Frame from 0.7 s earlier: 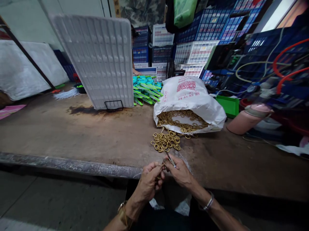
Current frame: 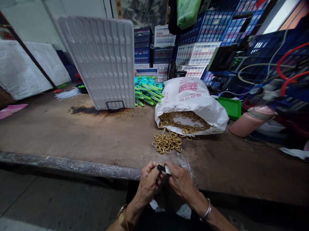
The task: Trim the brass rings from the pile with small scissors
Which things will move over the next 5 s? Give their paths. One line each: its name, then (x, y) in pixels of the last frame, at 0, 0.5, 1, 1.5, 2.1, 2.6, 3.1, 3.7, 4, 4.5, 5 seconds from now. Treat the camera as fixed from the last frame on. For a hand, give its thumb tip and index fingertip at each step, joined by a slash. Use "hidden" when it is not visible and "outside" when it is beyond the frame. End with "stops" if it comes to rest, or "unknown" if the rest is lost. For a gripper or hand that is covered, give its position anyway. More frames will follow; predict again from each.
small scissors: (165, 169) (164, 168) (164, 170) (165, 164) (169, 148) (172, 154) (167, 168) (167, 168) (167, 167) (167, 168) (163, 173)
left hand: (161, 165)/(159, 171) (160, 167)/(161, 174) (162, 166)/(161, 173) (164, 170)/(164, 176) (155, 165)/(157, 171) (155, 165)/(160, 166) (157, 166)/(158, 167) (157, 166)/(158, 166) (158, 166)/(158, 167) (159, 168)/(156, 169) (156, 165)/(155, 165)
right hand: (173, 175)/(165, 171) (174, 171)/(168, 168) (169, 174)/(164, 171) (175, 168)/(170, 165) (171, 150)/(172, 150) (173, 156)/(172, 157) (159, 166)/(156, 169) (158, 166)/(160, 172) (158, 166)/(160, 172) (158, 166)/(160, 172) (170, 177)/(161, 172)

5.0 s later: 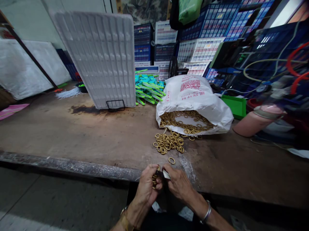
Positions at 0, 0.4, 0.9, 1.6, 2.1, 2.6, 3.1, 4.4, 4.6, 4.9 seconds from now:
small scissors: (165, 175) (162, 175) (164, 164) (165, 166) (167, 166) (186, 154) (181, 146) (172, 161) stops
bunch of brass rings: (155, 179) (154, 181) (154, 182) (155, 182) (156, 183) (150, 181) (153, 181) (158, 171) (156, 170) (161, 178)
brass ring: (171, 160) (171, 160) (171, 160) (171, 160) (171, 160) (171, 160) (171, 160) (167, 165) (165, 166) (165, 168)
left hand: (158, 167)/(156, 167) (157, 167)/(155, 167) (156, 168)/(153, 168) (158, 170)/(154, 172) (160, 173)/(157, 174) (152, 169)/(155, 169) (155, 169)/(155, 172) (167, 167)/(169, 172) (165, 165)/(166, 172) (164, 165)/(164, 172)
right hand: (172, 179)/(163, 173) (173, 181)/(163, 174) (175, 169)/(168, 166) (158, 169)/(160, 173) (160, 167)/(162, 173) (184, 155)/(182, 156) (179, 148)/(180, 150) (166, 162)/(168, 170) stops

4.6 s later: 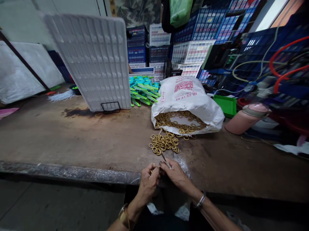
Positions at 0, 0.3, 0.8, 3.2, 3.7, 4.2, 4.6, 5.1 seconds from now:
small scissors: (166, 161) (166, 162) (166, 165) (168, 150) (173, 160) (174, 159) (174, 158) (175, 155)
bunch of brass rings: (151, 172) (155, 179) (152, 181) hidden hidden hidden hidden hidden
bunch of brass rings: hidden hidden hidden hidden (166, 165) (167, 166) (167, 162) (166, 158)
left hand: (160, 167)/(161, 173) (158, 166)/(159, 174) (155, 169)/(155, 176) (170, 199)/(172, 208) (164, 164)/(161, 160) (171, 162)/(171, 164) (168, 157)/(168, 157) (165, 154)/(165, 153)
right hand: (160, 163)/(163, 169) (159, 162)/(162, 169) (158, 163)/(159, 172) (165, 150)/(165, 153) (169, 160)/(169, 162) (169, 159)/(168, 161) (169, 157)/(167, 157) (170, 156)/(168, 156)

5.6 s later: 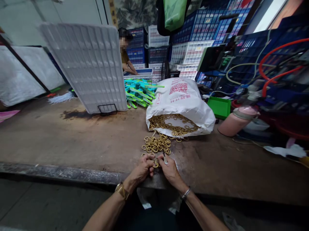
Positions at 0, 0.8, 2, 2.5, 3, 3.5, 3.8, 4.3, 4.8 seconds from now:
small scissors: (165, 158) (163, 158) (164, 160) (161, 160) (161, 159) (158, 161) (160, 160) (158, 163) (157, 162)
bunch of brass rings: (155, 164) (155, 165) (151, 164) (152, 167) (152, 167) (150, 169) (150, 167) (149, 169) (148, 170)
left hand: (156, 163)/(155, 157) (154, 163)/(155, 161) (151, 164)/(152, 165) (153, 165)/(151, 168) (150, 166)/(150, 171) (150, 168)/(149, 172) (148, 167)/(148, 172) (146, 168)/(145, 167) (146, 166)/(146, 169)
right hand: (159, 158)/(158, 160) (156, 161)/(156, 165) (155, 162)/(156, 169) (154, 162)/(155, 168) (153, 163)/(154, 170) (151, 165)/(153, 168) (152, 163)/(151, 165) (151, 164)/(152, 168) (148, 165)/(152, 170)

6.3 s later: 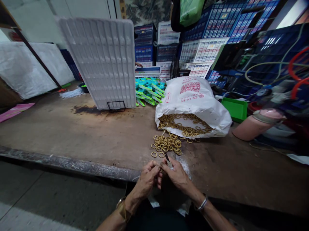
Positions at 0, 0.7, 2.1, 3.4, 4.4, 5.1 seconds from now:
small scissors: (169, 162) (170, 161) (153, 151) (162, 164) (169, 156) (162, 159)
bunch of brass rings: (160, 168) (159, 168) (144, 171) (153, 174) (153, 183) (147, 181)
brass ring: (154, 154) (154, 154) hidden (156, 169) hidden hidden
brass ring: (161, 155) (161, 155) (161, 155) (161, 155) (161, 155) (159, 161)
left hand: (159, 165)/(159, 169) (156, 165)/(157, 168) (142, 165)/(144, 165) (154, 169)/(156, 176) (155, 173)/(155, 178) (151, 167)/(150, 170)
right hand: (162, 163)/(163, 167) (163, 161)/(163, 166) (156, 154)/(155, 153) (158, 166)/(157, 170) (171, 160)/(169, 159) (161, 161)/(162, 162)

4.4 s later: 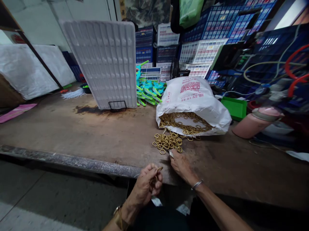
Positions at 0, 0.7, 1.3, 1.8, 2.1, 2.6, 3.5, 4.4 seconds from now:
small scissors: (170, 153) (164, 156) (162, 160) (165, 158) (160, 168) (161, 164) (162, 153) (160, 157)
bunch of brass rings: (155, 178) (149, 177) (151, 172) (155, 170) (154, 171) (154, 176) (145, 173) (150, 173)
brass ring: (163, 151) (160, 158) (155, 164) (157, 164) (154, 164) hidden hidden hidden
left hand: (157, 168)/(157, 174) (153, 164)/(152, 166) (156, 165)/(156, 171) (155, 164)/(156, 170) (156, 163)/(155, 169) (157, 166)/(156, 173) (148, 161)/(148, 164) (153, 162)/(154, 167)
right hand: (172, 157)/(170, 156) (163, 158)/(163, 159) (157, 162)/(158, 167) (160, 160)/(160, 166) (166, 174)/(160, 172) (166, 168)/(163, 167) (161, 155)/(160, 157) (155, 159)/(157, 167)

